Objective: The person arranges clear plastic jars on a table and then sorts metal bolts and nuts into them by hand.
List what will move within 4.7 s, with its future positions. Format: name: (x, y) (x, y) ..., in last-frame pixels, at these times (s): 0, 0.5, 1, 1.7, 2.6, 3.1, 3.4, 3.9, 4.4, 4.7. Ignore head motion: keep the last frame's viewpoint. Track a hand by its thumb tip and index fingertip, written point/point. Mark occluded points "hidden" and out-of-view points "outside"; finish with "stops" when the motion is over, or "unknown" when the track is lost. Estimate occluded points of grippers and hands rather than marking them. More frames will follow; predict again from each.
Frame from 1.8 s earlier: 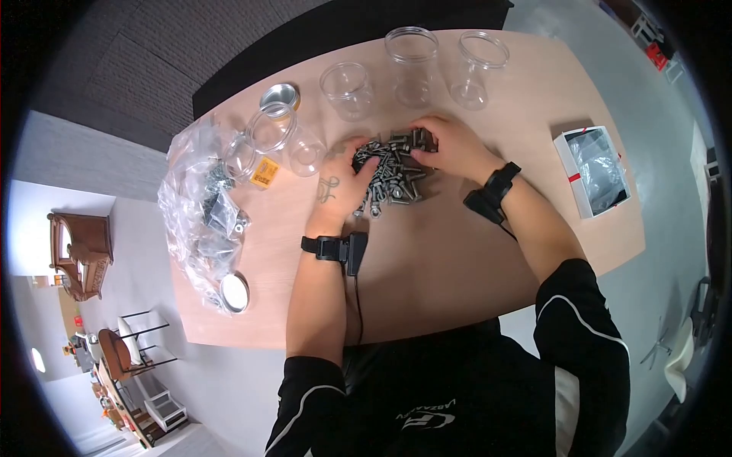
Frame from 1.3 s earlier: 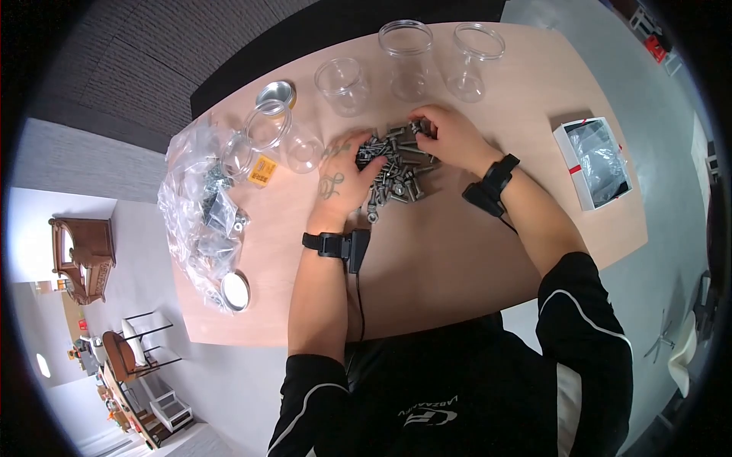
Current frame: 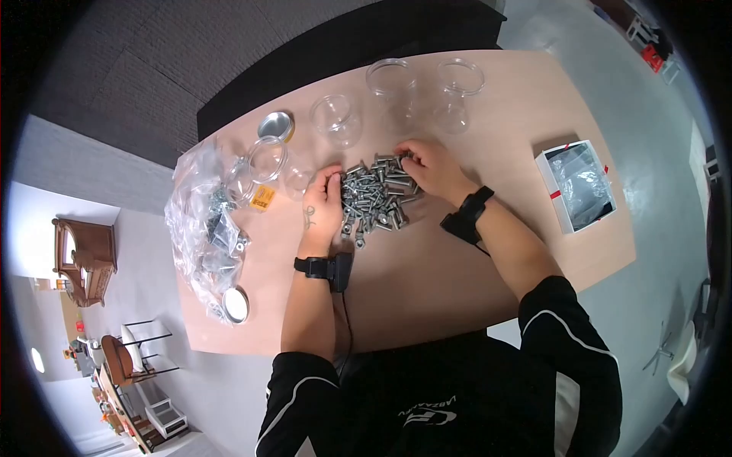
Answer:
right hand: (403, 162)/(398, 153) (406, 153)/(401, 146) (424, 136)/(418, 132) (424, 158)/(410, 131) (410, 146)/(409, 139) (407, 149)/(408, 150) (409, 146)/(406, 148) stops

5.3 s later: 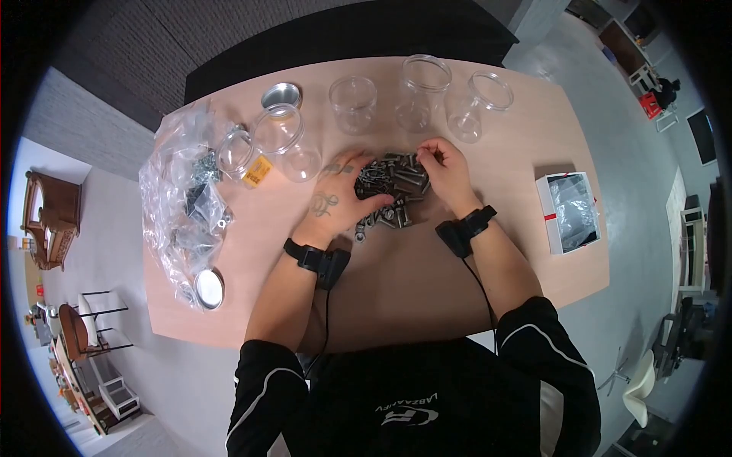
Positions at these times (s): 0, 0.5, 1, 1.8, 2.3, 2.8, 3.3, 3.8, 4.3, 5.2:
pile of metal bolts and nuts: (389, 187) (389, 192) (388, 191) (388, 187) (373, 191) (384, 192) (385, 192) (391, 194) (388, 198) (382, 198)
left hand: (383, 198)/(371, 157) (390, 230)/(383, 162) (387, 205)/(383, 163) (373, 184)/(375, 164) (374, 203)/(365, 152) (380, 225)/(380, 166) (380, 215)/(377, 178) (383, 201)/(384, 167) (360, 224)/(352, 173) (375, 224)/(372, 180)
right hand: (418, 151)/(418, 151) (389, 194)/(392, 157) (390, 190)/(390, 161) (394, 186)/(392, 161) (392, 229)/(385, 164) (388, 209)/(388, 163) (393, 199)/(396, 178) (402, 179)/(401, 174) (426, 173)/(422, 152) (391, 228)/(383, 178)

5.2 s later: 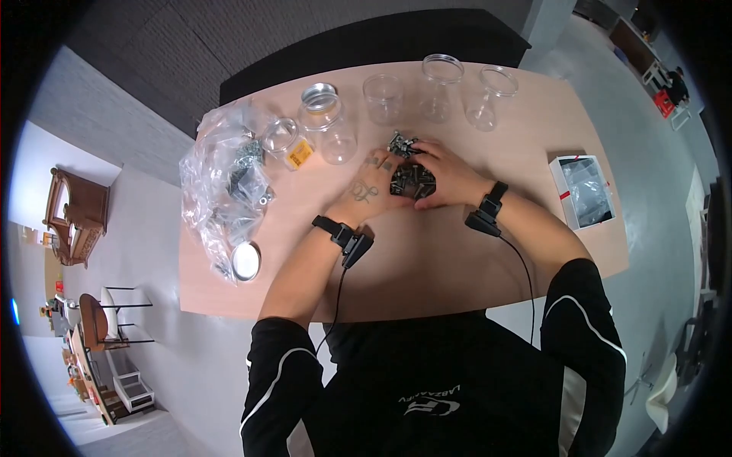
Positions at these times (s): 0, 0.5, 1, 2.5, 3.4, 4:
left hand: (405, 199)/(401, 159) (399, 185)/(397, 168) (405, 177)/(410, 153) (378, 159)/(385, 144) (390, 170)/(392, 146) (353, 153)/(348, 155)
right hand: (419, 204)/(411, 159) (412, 190)/(420, 172) (411, 167)/(411, 154) (389, 149)/(387, 132) (435, 140)/(432, 138) (445, 135)/(441, 135)

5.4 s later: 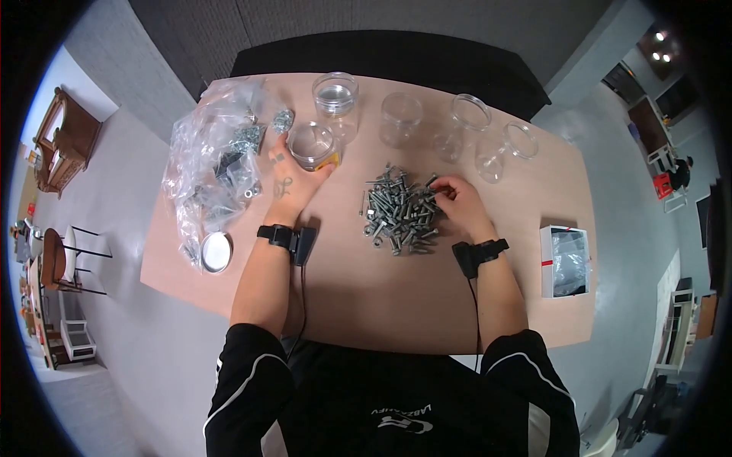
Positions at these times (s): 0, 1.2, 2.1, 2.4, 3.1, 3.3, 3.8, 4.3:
clear plastic jar with yellow label: (313, 147) (362, 170) (373, 171) stops
left hand: (328, 166)/(282, 133) (361, 193)/(354, 144) (361, 194)/(360, 145) stops
right hand: (435, 195)/(434, 186) (391, 182)/(393, 172) (417, 183)/(417, 177) (396, 190)/(396, 182) (409, 220)/(412, 203) (409, 219)/(415, 200) (399, 198)/(395, 179) (413, 217)/(407, 210)

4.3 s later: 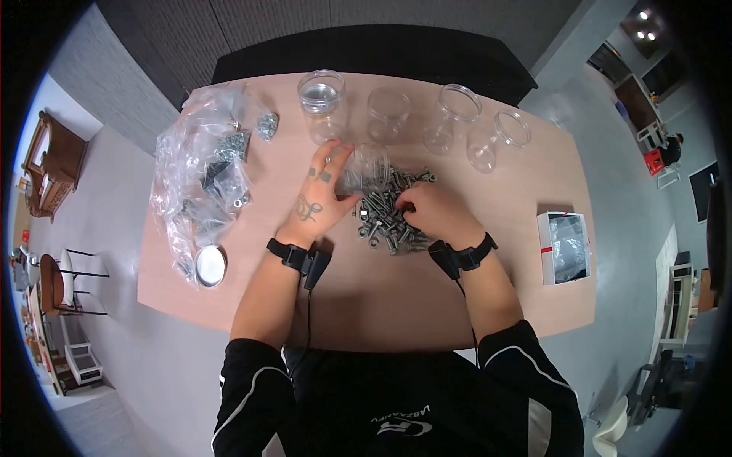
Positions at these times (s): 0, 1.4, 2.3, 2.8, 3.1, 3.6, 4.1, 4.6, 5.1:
clear plastic jar with yellow label: (363, 170) (365, 173) (364, 170) (365, 171) (365, 171) (358, 168) (338, 163) (338, 165) (305, 160)
right hand: (408, 215)/(401, 207) (395, 183)/(394, 173) (400, 232)/(393, 223) (403, 231)/(399, 220) (395, 193)/(395, 183) (416, 174)/(414, 163) (430, 216)/(428, 211) (431, 208)/(430, 202) (435, 197)/(435, 193)

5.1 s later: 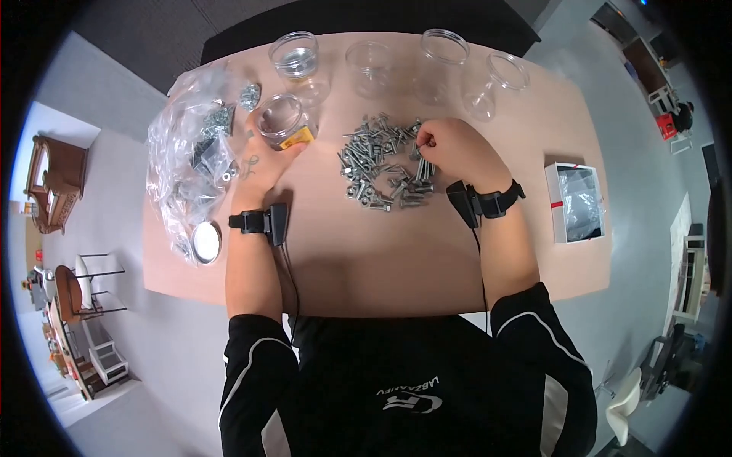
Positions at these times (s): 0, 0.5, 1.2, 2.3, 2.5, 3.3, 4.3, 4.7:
clear plastic jar with yellow label: (286, 123) (264, 121) (262, 123) (262, 123) (262, 123) (262, 123) (256, 117) (276, 123)
left hand: (305, 147)/(259, 109) (281, 135)/(224, 116) (331, 115)/(279, 87) (331, 104)/(291, 89) (352, 137)/(315, 100) (417, 208)/(418, 203) (280, 126)/(225, 120) (294, 136)/(246, 111)
right hand: (426, 148)/(426, 143) (427, 151)/(424, 150) (416, 160)/(415, 160) (424, 151)/(414, 145) (427, 148)/(417, 139) (415, 143)/(414, 133) (415, 191)/(417, 184) (415, 191)/(416, 184)

